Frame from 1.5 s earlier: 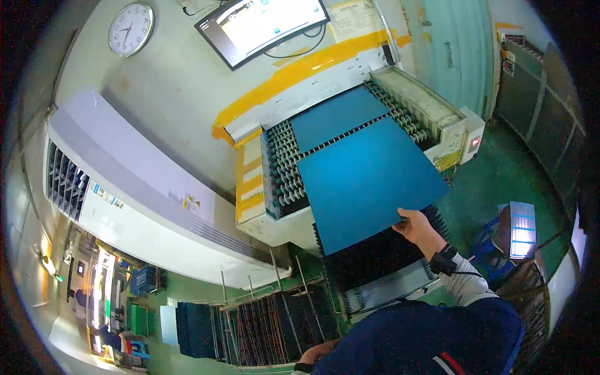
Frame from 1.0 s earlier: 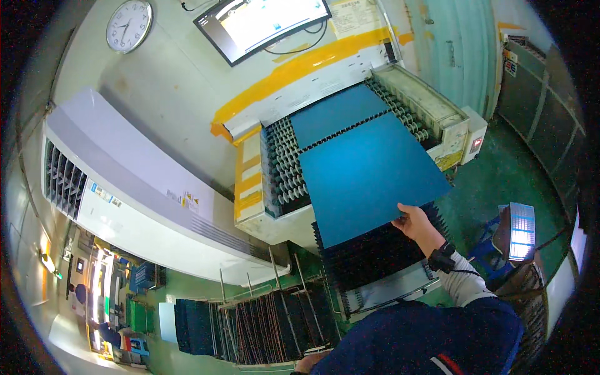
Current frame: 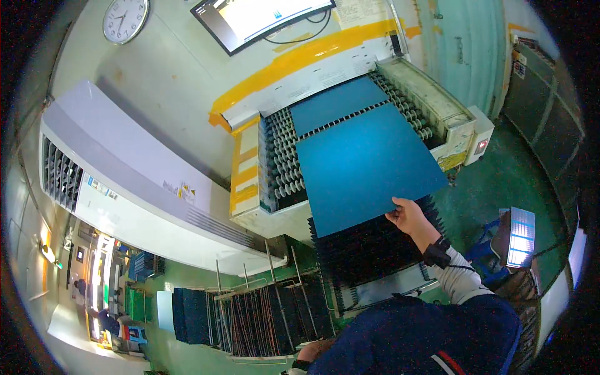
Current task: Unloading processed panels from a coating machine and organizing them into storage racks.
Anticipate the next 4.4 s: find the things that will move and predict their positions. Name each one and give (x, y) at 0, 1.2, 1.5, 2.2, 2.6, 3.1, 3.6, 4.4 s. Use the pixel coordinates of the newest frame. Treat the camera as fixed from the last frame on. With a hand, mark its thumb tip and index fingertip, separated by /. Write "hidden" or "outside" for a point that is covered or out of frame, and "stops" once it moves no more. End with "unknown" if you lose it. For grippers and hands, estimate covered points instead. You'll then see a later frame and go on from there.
blue panel: (367, 165) (364, 158) (363, 158) (360, 153) (354, 152) (350, 137) stops
left hand: (330, 346)/(332, 344) (327, 348)/(330, 342) (325, 348)/(330, 342) (327, 351)/(330, 345) (328, 356)/(332, 351) (340, 357)/(346, 346) (350, 366)/(359, 349) (336, 360)/(346, 354)
right hand: (394, 197)/(394, 200) (388, 188)/(388, 190) (389, 188)/(389, 190) (385, 185)/(384, 186) (380, 183)/(377, 185) (380, 271)/(379, 266) (388, 290)/(381, 279) (388, 279)/(391, 275)

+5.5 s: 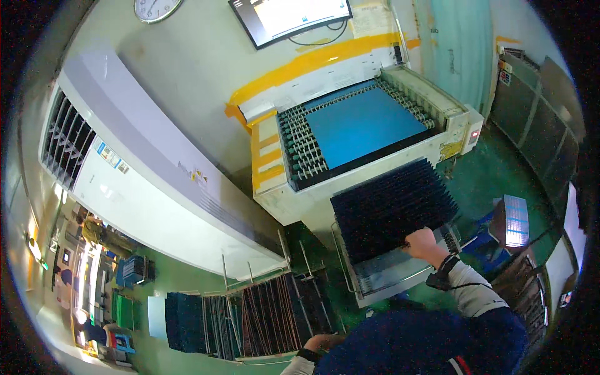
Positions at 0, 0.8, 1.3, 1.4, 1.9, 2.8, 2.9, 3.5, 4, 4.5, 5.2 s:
blue panel: (398, 253) (409, 252) (430, 244) (431, 244) (421, 249) (416, 250) stops
left hand: (333, 341)/(341, 336) (345, 321)/(349, 319) (394, 260)/(397, 245) (394, 260)/(397, 244) (397, 256)/(397, 243) (395, 253)/(388, 248) (398, 252)/(391, 248) (393, 257)/(386, 252) (394, 252)/(389, 245) stops
right hand: (405, 251)/(411, 246) (406, 248)/(408, 244) (404, 246)/(405, 244) (404, 248)/(406, 246) (425, 241)/(427, 238) (426, 238)/(428, 236) (426, 239)/(428, 236) (428, 241)/(430, 238) (429, 236)/(430, 235) stops

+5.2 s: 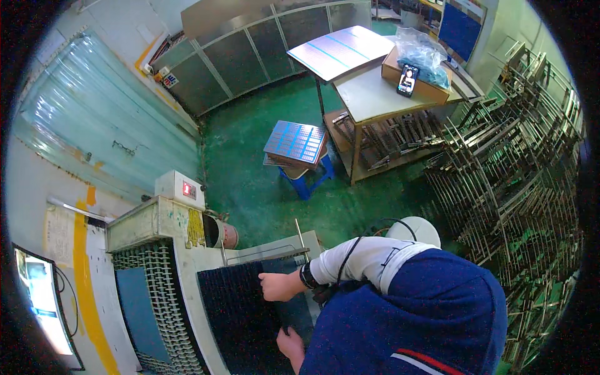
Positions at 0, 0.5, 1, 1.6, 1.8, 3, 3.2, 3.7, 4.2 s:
left hand: (290, 329)/(282, 330) (291, 328)/(284, 329) (291, 329)/(283, 330) (294, 329)/(283, 331) (295, 327)/(289, 326) (295, 324)/(291, 325) (295, 323)/(291, 324) (290, 315)/(285, 313) (290, 317)/(284, 315)
right hand: (280, 295)/(279, 293) (281, 295)/(280, 294) (281, 296)/(280, 295) (282, 295)/(281, 294) (283, 294)/(282, 293) (289, 307)/(283, 302) (287, 307)/(281, 301) stops

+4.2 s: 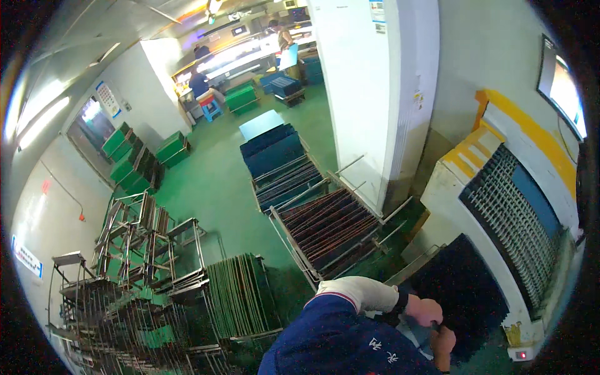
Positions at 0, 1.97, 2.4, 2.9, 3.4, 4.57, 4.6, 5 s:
blue panel: (422, 330) (413, 316) (412, 316) (415, 313) (415, 315) (531, 257) (530, 259) (523, 257)
right hand: (433, 332)/(437, 332) (429, 312)/(435, 304) (427, 315)/(433, 309) (425, 319)/(430, 314) (429, 326)/(434, 322) (528, 329)/(533, 321) (530, 326)/(534, 318) (517, 310)/(517, 307)

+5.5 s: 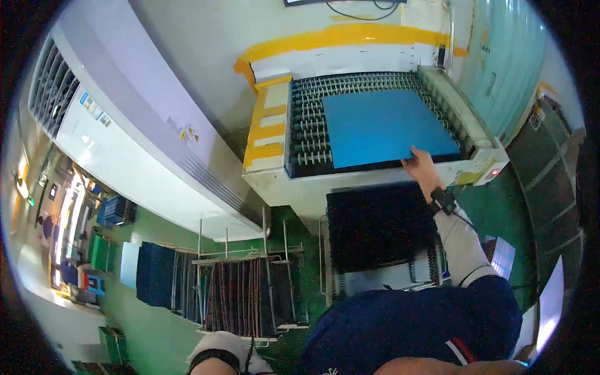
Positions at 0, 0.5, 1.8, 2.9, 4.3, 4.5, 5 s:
blue panel: (386, 126) (379, 112) (374, 103) (368, 92) stops
left hand: outside/(180, 369) (250, 266)/(266, 262) (322, 305)/(320, 300) (336, 334)/(338, 324) (336, 345)/(335, 343) (331, 347)/(332, 346) (325, 350)/(327, 348)
right hand: (409, 155)/(410, 151) (398, 140)/(399, 144) (381, 136)/(384, 125) (395, 259)/(387, 245) (390, 256)/(388, 248) (390, 251)/(391, 243) (395, 248)/(398, 238)

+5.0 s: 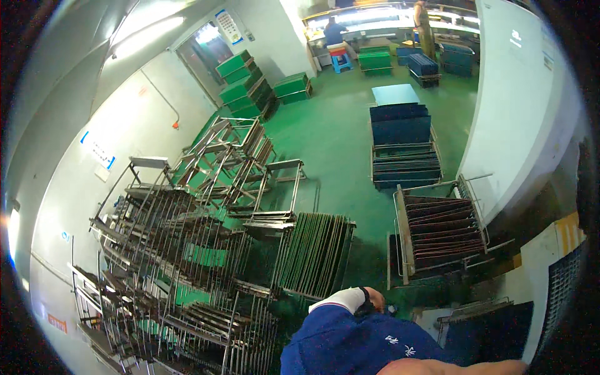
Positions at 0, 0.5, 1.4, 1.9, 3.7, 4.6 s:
left hand: (380, 312)/(379, 313) (435, 290)/(441, 284) (443, 263)/(455, 247) (436, 257)/(451, 245) (430, 257)/(445, 240) (420, 259)/(439, 237)

